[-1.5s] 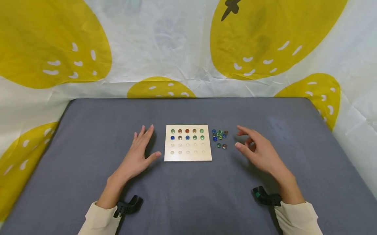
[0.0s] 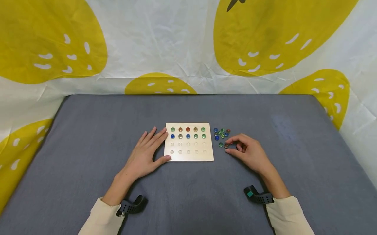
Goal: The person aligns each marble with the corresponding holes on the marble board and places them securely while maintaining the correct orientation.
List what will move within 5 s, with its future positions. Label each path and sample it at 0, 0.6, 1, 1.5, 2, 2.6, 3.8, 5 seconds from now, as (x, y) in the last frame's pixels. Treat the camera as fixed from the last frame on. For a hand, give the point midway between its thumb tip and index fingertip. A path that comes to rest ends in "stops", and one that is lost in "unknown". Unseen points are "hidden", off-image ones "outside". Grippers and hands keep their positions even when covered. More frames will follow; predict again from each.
amber glass marble: (227, 146) (227, 145) (227, 145) (227, 146) (227, 145) (228, 144) (195, 140) (175, 143)
right hand: (230, 147) (230, 147) (230, 147) (231, 147) (231, 148) (232, 146) (199, 142) (178, 144)

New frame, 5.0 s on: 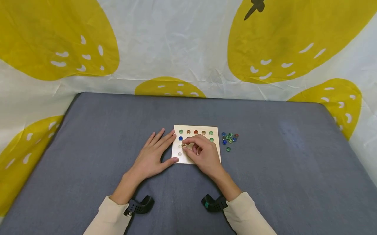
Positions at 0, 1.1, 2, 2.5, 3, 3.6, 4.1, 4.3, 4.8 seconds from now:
right hand: (186, 146) (183, 147) (182, 147) (182, 148) (183, 149) (206, 140) (233, 142) (235, 146) (235, 149)

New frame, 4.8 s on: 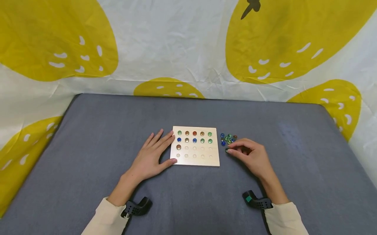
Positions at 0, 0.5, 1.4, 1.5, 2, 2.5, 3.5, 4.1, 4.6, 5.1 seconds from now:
green glass marble: (227, 150) (227, 150) (227, 151) (227, 151) (227, 152) (228, 151) (228, 151) (212, 147) (195, 146) (191, 148)
right hand: (233, 150) (233, 151) (232, 152) (232, 152) (231, 152) (231, 152) (231, 152) (216, 149) (197, 147) (192, 148)

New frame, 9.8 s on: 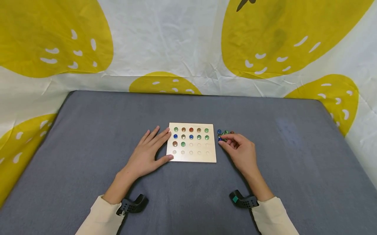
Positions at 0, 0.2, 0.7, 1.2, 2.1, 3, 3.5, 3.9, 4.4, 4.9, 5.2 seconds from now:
yellow-green glass marble: hidden hidden (225, 139) (224, 140) (225, 141) (225, 142) (224, 141) (225, 140) (225, 138) (219, 135) (204, 139)
right hand: (224, 140) (226, 139) (230, 141) (229, 142) (228, 142) (226, 143) (226, 142) (227, 141) (231, 139) (222, 137) (206, 140)

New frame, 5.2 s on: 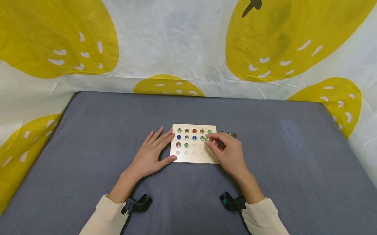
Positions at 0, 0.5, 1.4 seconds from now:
yellow-green glass marble: (207, 140) (195, 144) (194, 145)
right hand: (210, 141) (197, 145) (197, 146)

